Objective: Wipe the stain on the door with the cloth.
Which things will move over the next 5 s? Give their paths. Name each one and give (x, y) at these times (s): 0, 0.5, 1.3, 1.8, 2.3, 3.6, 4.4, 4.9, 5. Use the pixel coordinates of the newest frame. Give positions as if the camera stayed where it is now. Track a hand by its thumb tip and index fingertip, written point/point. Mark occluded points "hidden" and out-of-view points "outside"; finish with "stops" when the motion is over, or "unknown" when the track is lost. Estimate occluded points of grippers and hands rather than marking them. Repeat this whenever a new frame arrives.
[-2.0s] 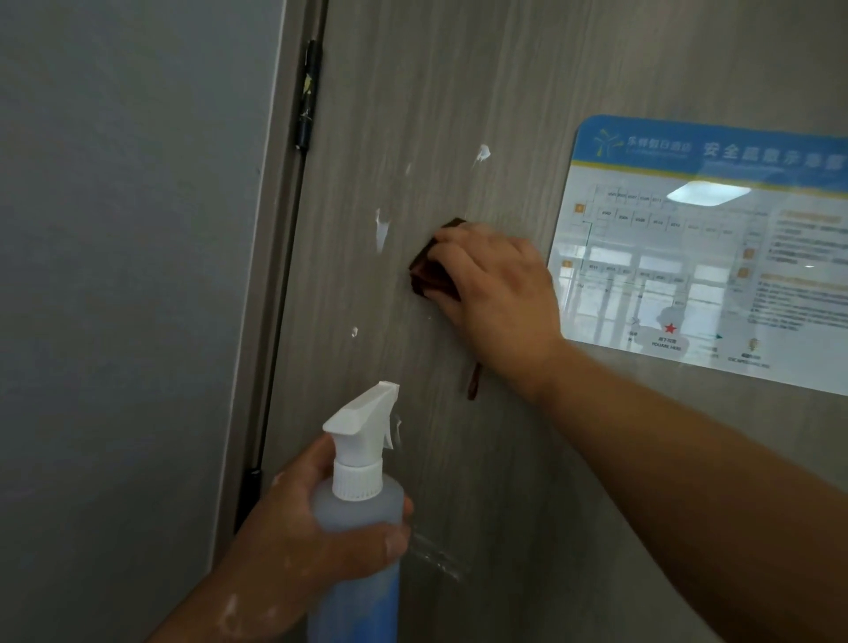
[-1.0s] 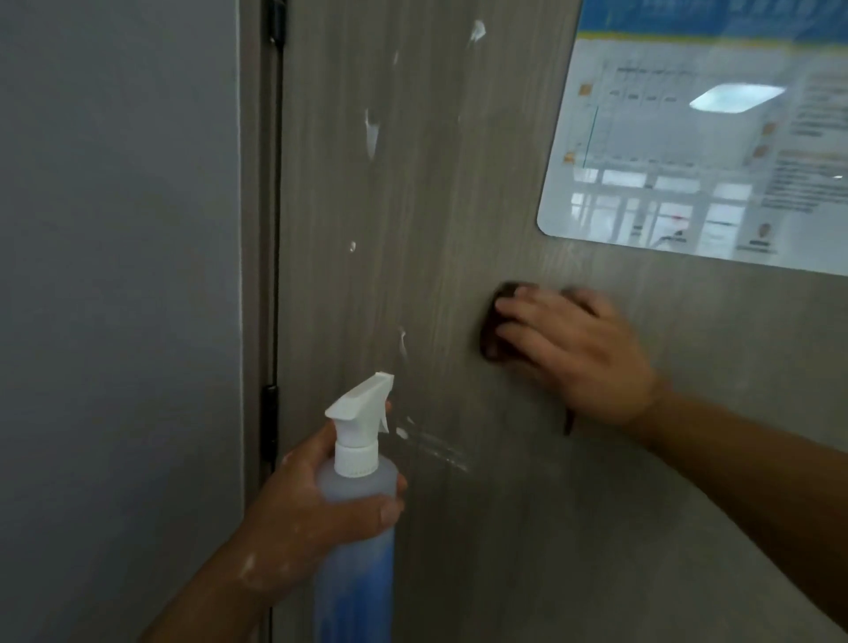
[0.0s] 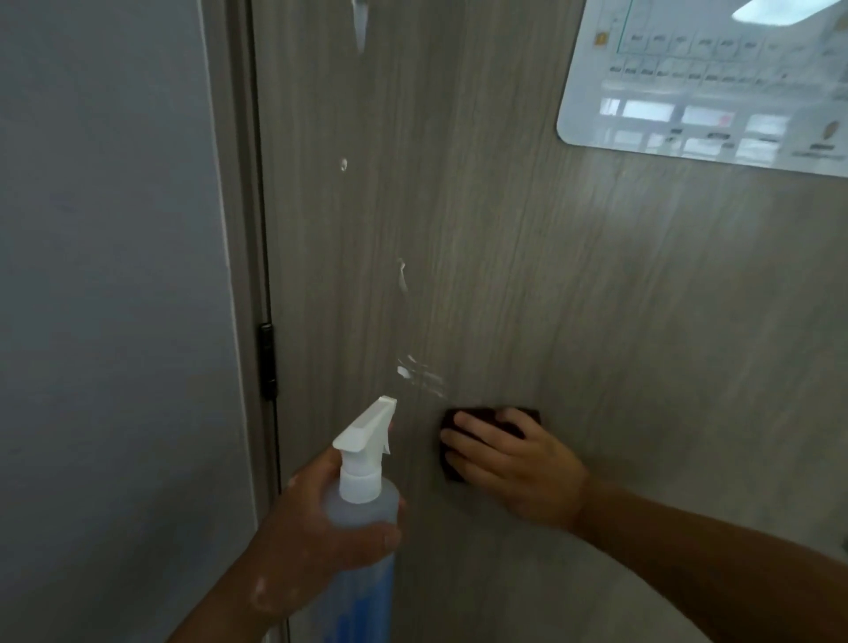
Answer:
spray bottle of blue cleaner: (359, 563) (362, 562) (338, 565) (331, 578) (338, 566) (315, 491) (308, 424) (320, 324) (319, 328)
dark brown cloth: (484, 435) (462, 391) (439, 426) (428, 456) (421, 470) (434, 387) (493, 341) (432, 269) (431, 283)
left hand: (405, 559)/(388, 470) (409, 556)/(392, 471) (389, 548)/(369, 465) (383, 560)/(361, 468) (381, 542)/(369, 465) (361, 463)/(346, 378) (355, 389)/(339, 309) (357, 268)/(346, 219) (355, 271)/(343, 223)
right hand: (481, 458)/(453, 443) (461, 411)/(439, 393) (432, 446)/(416, 438) (421, 477)/(404, 468) (407, 506)/(397, 500) (431, 406)/(412, 395) (505, 360)/(472, 339) (433, 294)/(416, 261) (431, 310)/(414, 279)

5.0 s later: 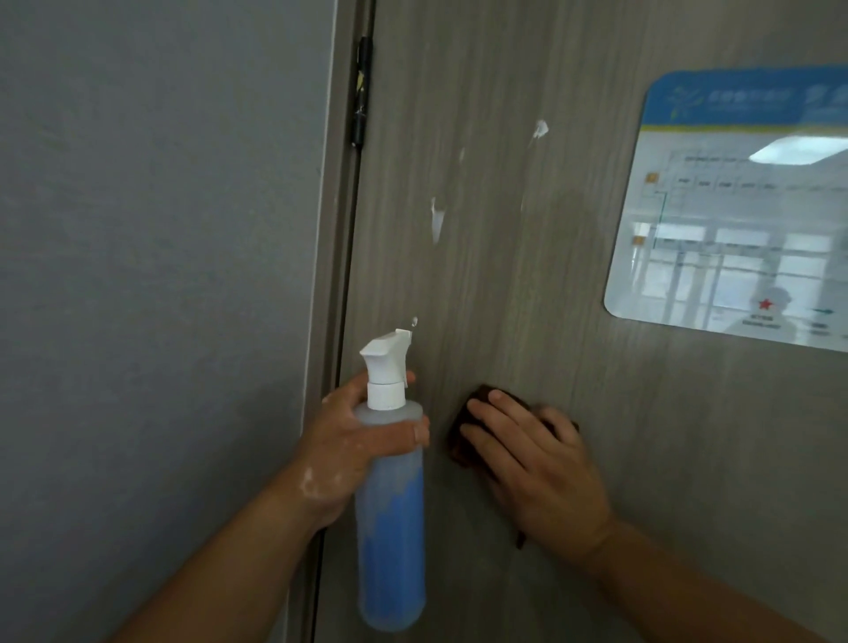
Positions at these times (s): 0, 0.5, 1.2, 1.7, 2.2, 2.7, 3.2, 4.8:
spray bottle of blue cleaner: (390, 483) (361, 503) (331, 528) (318, 526) (346, 482) (380, 388) (362, 383) (375, 385)
dark brown cloth: (488, 427) (497, 296) (427, 291) (444, 257) (476, 272) (491, 420) (451, 227) (469, 381)
left hand: (428, 433)/(414, 379) (410, 467)/(393, 386) (383, 505)/(368, 407) (364, 525)/(356, 409) (391, 481)/(376, 365) (420, 333)/(412, 288) (400, 359)/(396, 282) (411, 382)/(404, 283)
right hand: (488, 453)/(471, 423) (493, 319)/(492, 277) (397, 329)/(412, 267) (418, 289)/(434, 226) (456, 301)/(467, 245) (474, 452)/(469, 397) (432, 261)/(447, 197) (429, 410)/(416, 383)

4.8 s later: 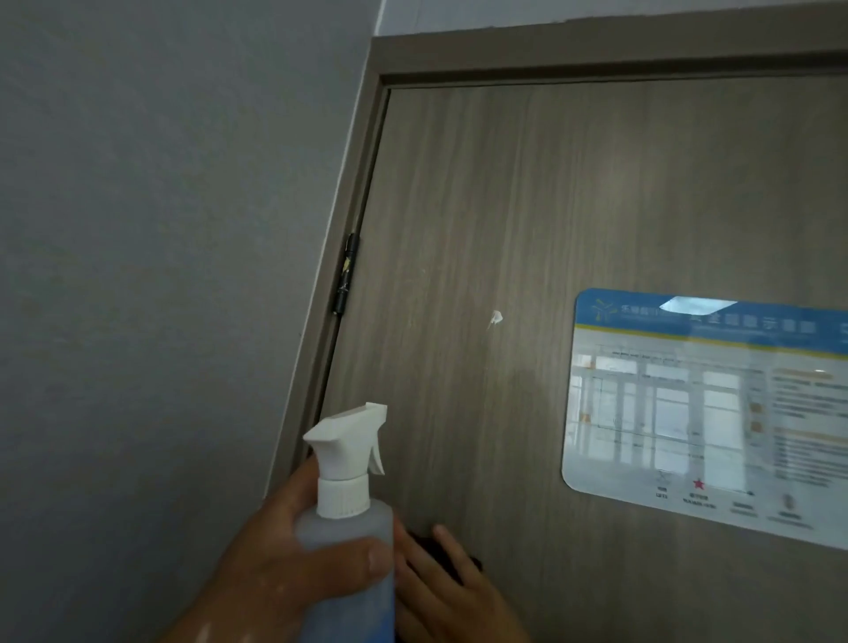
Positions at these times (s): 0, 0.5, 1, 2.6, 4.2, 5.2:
spray bottle of blue cleaner: (346, 603) (466, 464) (440, 442) outside (458, 539) outside
dark brown cloth: (435, 554) (510, 482) (489, 324) (476, 500) (526, 215) outside
left hand: (390, 618)/(378, 465) (508, 398)/(493, 346) (491, 412)/(486, 351) (456, 593)/(445, 488) outside/(486, 426) outside/(619, 610)
right hand: (390, 594)/(377, 558) (453, 492)/(449, 448) (474, 342)/(502, 298) (455, 548)/(466, 469) (512, 241)/(526, 192) outside

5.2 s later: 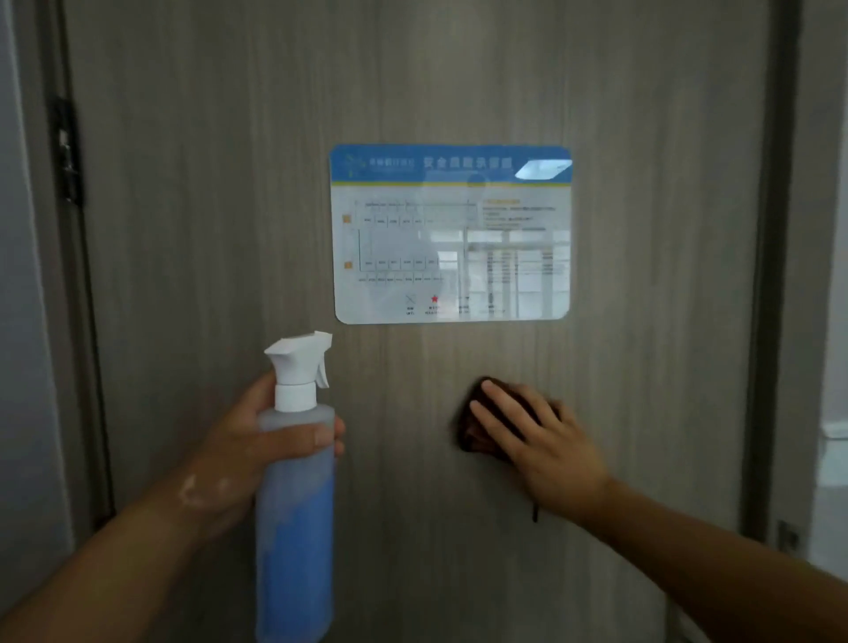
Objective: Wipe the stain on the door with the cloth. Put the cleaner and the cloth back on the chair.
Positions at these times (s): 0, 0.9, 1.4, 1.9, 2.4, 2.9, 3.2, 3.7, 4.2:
spray bottle of blue cleaner: (295, 491) outside hidden hidden hidden hidden hidden hidden hidden
dark brown cloth: (493, 419) (552, 556) outside hidden hidden hidden hidden hidden hidden
left hand: (336, 466)/(335, 387) outside/(440, 568) outside unknown
right hand: (516, 452)/(481, 400) (566, 619)/(547, 519) outside unknown

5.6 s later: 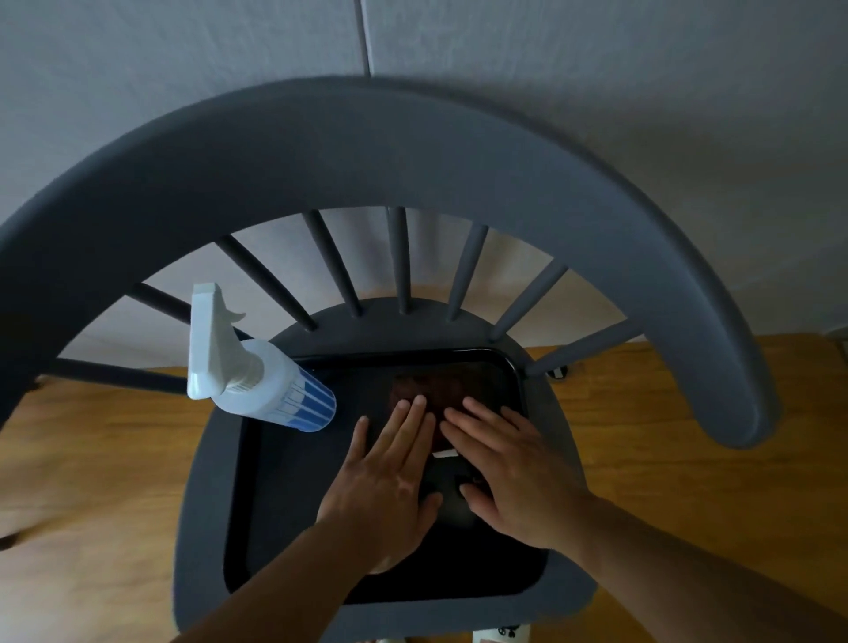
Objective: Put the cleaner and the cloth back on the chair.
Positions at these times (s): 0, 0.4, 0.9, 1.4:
left hand: (443, 490)/(430, 415) (412, 404)/(416, 366) (424, 406)/(428, 377) (420, 427)/(413, 376)
right hand: (459, 481)/(443, 423) (453, 398)/(455, 355) (467, 397)/(462, 381) (460, 437)/(453, 382)

